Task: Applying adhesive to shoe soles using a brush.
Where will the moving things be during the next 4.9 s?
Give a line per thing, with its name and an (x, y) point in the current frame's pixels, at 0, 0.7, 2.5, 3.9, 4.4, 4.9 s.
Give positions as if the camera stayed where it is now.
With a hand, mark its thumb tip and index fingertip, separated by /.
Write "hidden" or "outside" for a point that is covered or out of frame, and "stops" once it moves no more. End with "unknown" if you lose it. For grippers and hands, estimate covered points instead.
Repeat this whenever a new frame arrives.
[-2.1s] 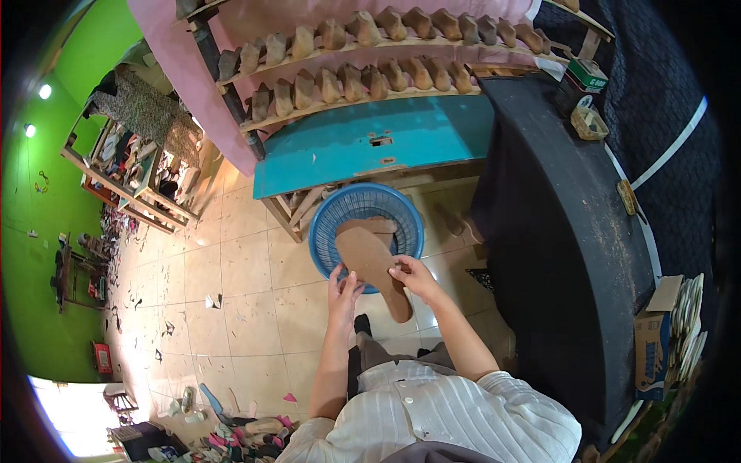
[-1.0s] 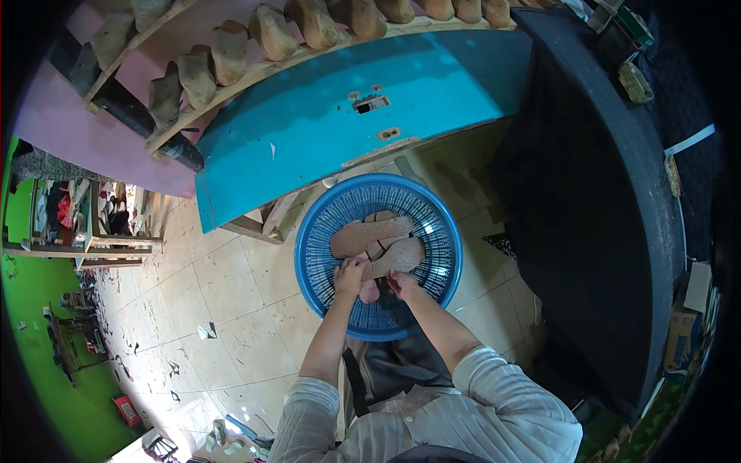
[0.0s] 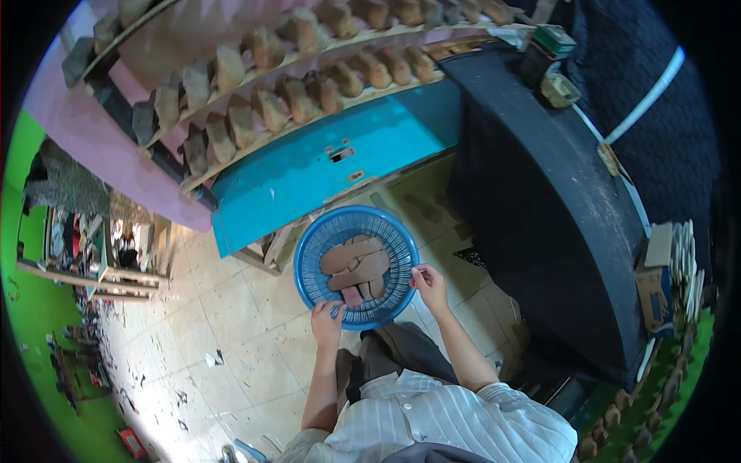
pink insole with red lettering: hidden hidden (698, 292) (583, 153) (588, 161) (593, 163)
glue brush with dark and red handle: (614, 166) (614, 166) (614, 166) (614, 166) (616, 169) (631, 159)
left hand: (344, 307)/(340, 304) (536, 275)/(535, 271) unknown
right hand: (413, 270)/(411, 274) (586, 289)/(584, 289) (692, 302)/(699, 304) (603, 191)/(595, 193) (609, 174)/(615, 171) (622, 169)/(630, 162)

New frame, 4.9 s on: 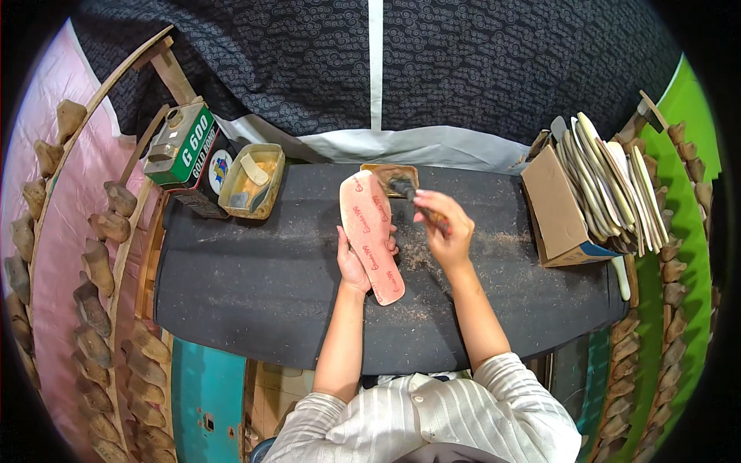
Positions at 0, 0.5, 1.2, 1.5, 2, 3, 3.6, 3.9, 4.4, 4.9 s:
pink insole with red lettering: (372, 237) (386, 245) (388, 249) (385, 249) (388, 251) (388, 250) (390, 251) (387, 251) (381, 243) (384, 241)
glue brush with dark and red handle: (417, 199) (433, 215) (427, 237) (426, 243) (429, 239) (435, 235) (432, 237) (413, 246) (392, 268) (387, 266)
left hand: (335, 225)/(380, 213) (352, 233)/(398, 224) (353, 238)/(400, 230) (348, 238)/(398, 231) (348, 237)/(393, 228) (354, 239)/(402, 230) (356, 237)/(402, 231) (346, 236)/(382, 221) (344, 239)/(388, 223) (352, 252)/(387, 224)
right hand: (418, 212)/(420, 197) (424, 239)/(432, 222) (419, 258)/(428, 244) (418, 260)/(427, 245) (419, 262)/(425, 249) (426, 256)/(435, 242) (422, 263)/(434, 247) (407, 274)/(412, 259) (390, 291)/(388, 277) (390, 292)/(388, 279)

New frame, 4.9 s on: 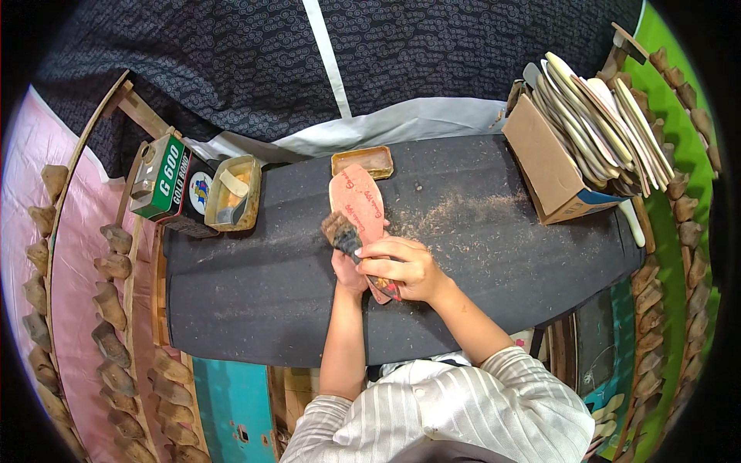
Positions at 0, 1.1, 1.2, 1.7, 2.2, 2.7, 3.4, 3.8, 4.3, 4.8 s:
pink insole with red lettering: (364, 228) (358, 228) (361, 227) (358, 234) (351, 232) (344, 230) (340, 224) stops
glue brush with dark and red handle: (359, 253) (362, 245) (362, 240) (367, 241) (356, 253) (357, 263) (376, 160) (378, 157) (370, 209) (357, 203)
left hand: (331, 245)/(367, 209) (327, 233)/(364, 216) (327, 232)/(363, 215) (315, 229)/(349, 204) (312, 227)/(359, 212) (311, 230)/(347, 206) (302, 226)/(330, 197) (304, 227)/(338, 203) (304, 227)/(332, 202) (302, 228)/(332, 201)
right hand: (373, 279)/(364, 267) (370, 279)/(366, 265) (369, 275)/(366, 261) (384, 266)/(373, 253) (380, 272)/(367, 264) (381, 283)/(367, 275) (387, 159)/(375, 151) (389, 161)/(378, 151) (384, 215)/(369, 205) (377, 220)/(361, 210)

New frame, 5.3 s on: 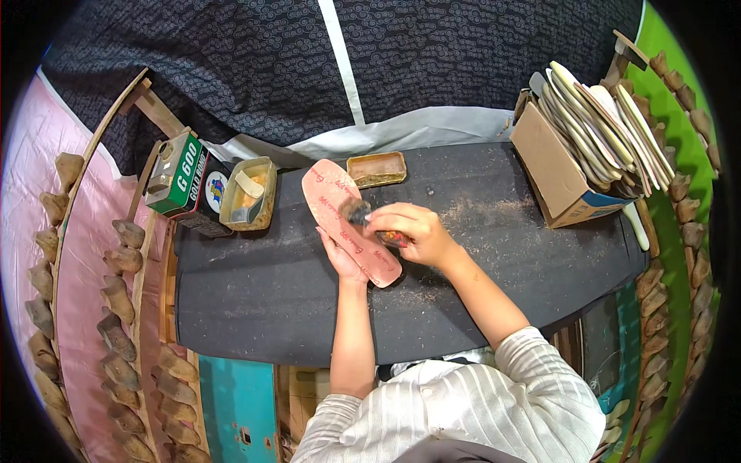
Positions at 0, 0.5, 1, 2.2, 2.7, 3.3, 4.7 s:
pink insole with red lettering: (350, 225) (342, 225) (334, 225) (336, 234) (338, 227) (333, 224) (326, 232)
glue brush with dark and red handle: (370, 222) (368, 247) (372, 269) (402, 164) (388, 162) (378, 287) (410, 289)
left hand: (313, 229)/(336, 201) (312, 232)/(337, 207) (305, 233)/(335, 207) (309, 243)/(326, 209) (313, 232)/(331, 203) (309, 235)/(329, 202) (299, 242)/(317, 208)
right hand: (392, 231)/(376, 227) (393, 256)/(373, 251) (387, 285)/(377, 278) (418, 169)/(407, 159) (395, 162)/(387, 155) (395, 302)/(383, 296) (422, 309)/(410, 299)

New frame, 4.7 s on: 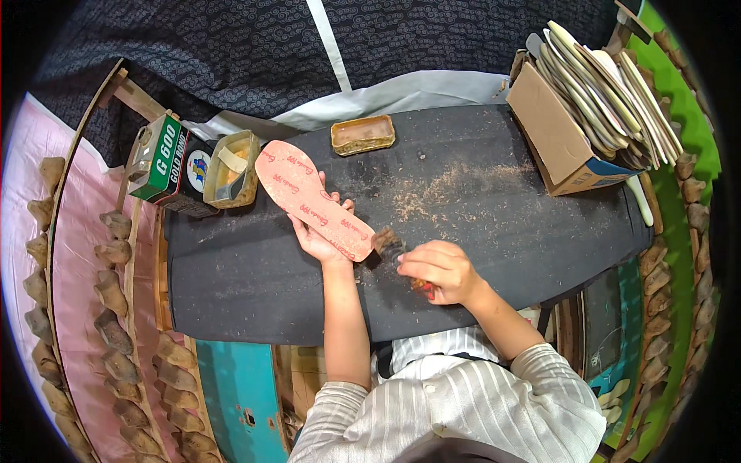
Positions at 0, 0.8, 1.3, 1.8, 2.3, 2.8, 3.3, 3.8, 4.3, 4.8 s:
pink insole with red lettering: (313, 203) (315, 202) (324, 198) (324, 199) (324, 198) (323, 197) (325, 197) (340, 194) (343, 195) (346, 193)
glue brush with dark and red handle: (402, 260) (413, 246) (403, 261) (408, 259) (396, 258) (385, 252) (417, 148) (378, 131) (385, 119) (344, 207)
left hand: (285, 215)/(303, 178) (287, 215)/(307, 177) (298, 208)/(322, 173) (297, 208)/(321, 173) (297, 208)/(323, 173) (297, 210)/(322, 173) (296, 207)/(320, 173) (312, 205)/(345, 173) (314, 202)/(347, 171) (323, 204)/(348, 179)
right hand: (415, 282)/(402, 272) (426, 266)/(413, 254) (427, 269)/(408, 259) (426, 265)/(409, 256) (414, 271)/(399, 262) (413, 270)/(394, 265) (434, 155)/(417, 141) (390, 130)/(376, 121) (406, 131)/(386, 114) (365, 229)/(351, 218)

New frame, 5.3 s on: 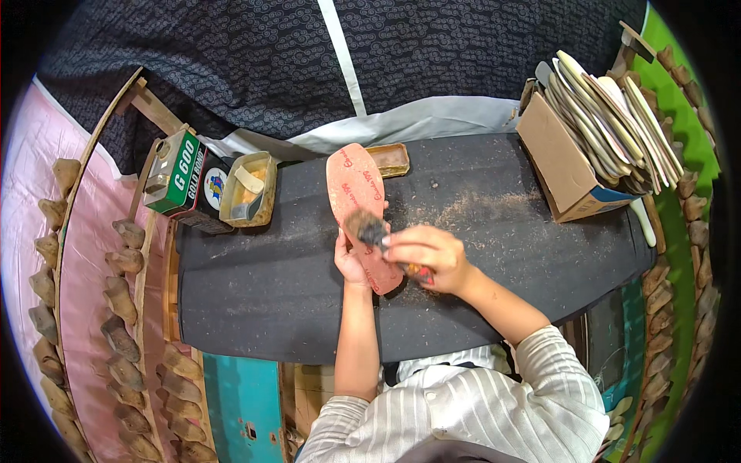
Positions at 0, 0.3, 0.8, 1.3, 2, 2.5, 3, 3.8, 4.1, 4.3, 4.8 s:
pink insole with red lettering: (364, 219) (361, 220) (346, 221) (353, 218) (362, 221) (366, 221) (357, 219) (354, 218) (372, 217) (373, 220) (366, 221)
glue brush with dark and red handle: (387, 243) (377, 240) (401, 301) (390, 280) (409, 214) (416, 184) (392, 206) (400, 299) (398, 239) (398, 179) (392, 206)
left hand: (338, 228)/(360, 200) (337, 226)/(360, 200) (319, 227)/(344, 197) (327, 228)/(356, 199) (332, 233)/(367, 210) (333, 232)/(374, 210) (324, 229)/(358, 206) (324, 227)/(358, 204) (338, 226)/(376, 210) (341, 228)/(381, 214) (334, 228)/(370, 208)
right hand: (395, 266)/(388, 255) (395, 259)/(383, 249) (419, 309)/(402, 307) (412, 291)/(393, 286) (426, 226)/(414, 211) (425, 202)/(422, 188) (403, 226)/(393, 213) (421, 300)/(400, 298) (422, 247)/(398, 238) (426, 185)/(399, 172) (410, 219)/(394, 207)

